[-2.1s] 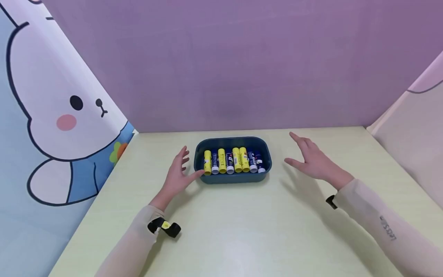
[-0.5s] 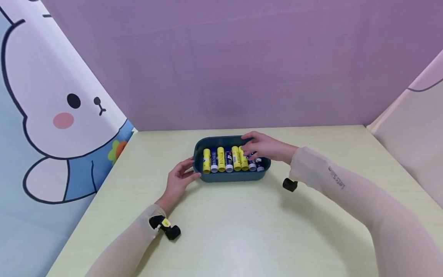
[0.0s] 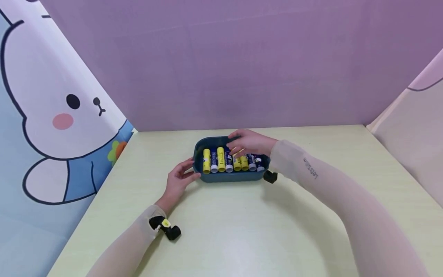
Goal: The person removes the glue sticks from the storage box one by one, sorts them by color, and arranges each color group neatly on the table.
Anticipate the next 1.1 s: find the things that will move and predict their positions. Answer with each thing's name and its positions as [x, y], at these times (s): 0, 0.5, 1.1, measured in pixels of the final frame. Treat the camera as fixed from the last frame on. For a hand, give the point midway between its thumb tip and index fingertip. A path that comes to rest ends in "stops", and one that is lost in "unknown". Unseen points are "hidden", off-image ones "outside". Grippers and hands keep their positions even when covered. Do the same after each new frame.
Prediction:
right hand: [226, 142] [210, 146] [203, 151]

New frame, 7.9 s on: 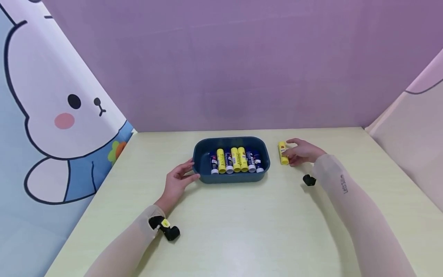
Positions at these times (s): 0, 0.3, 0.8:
right hand: [284, 148] [284, 148] [284, 139]

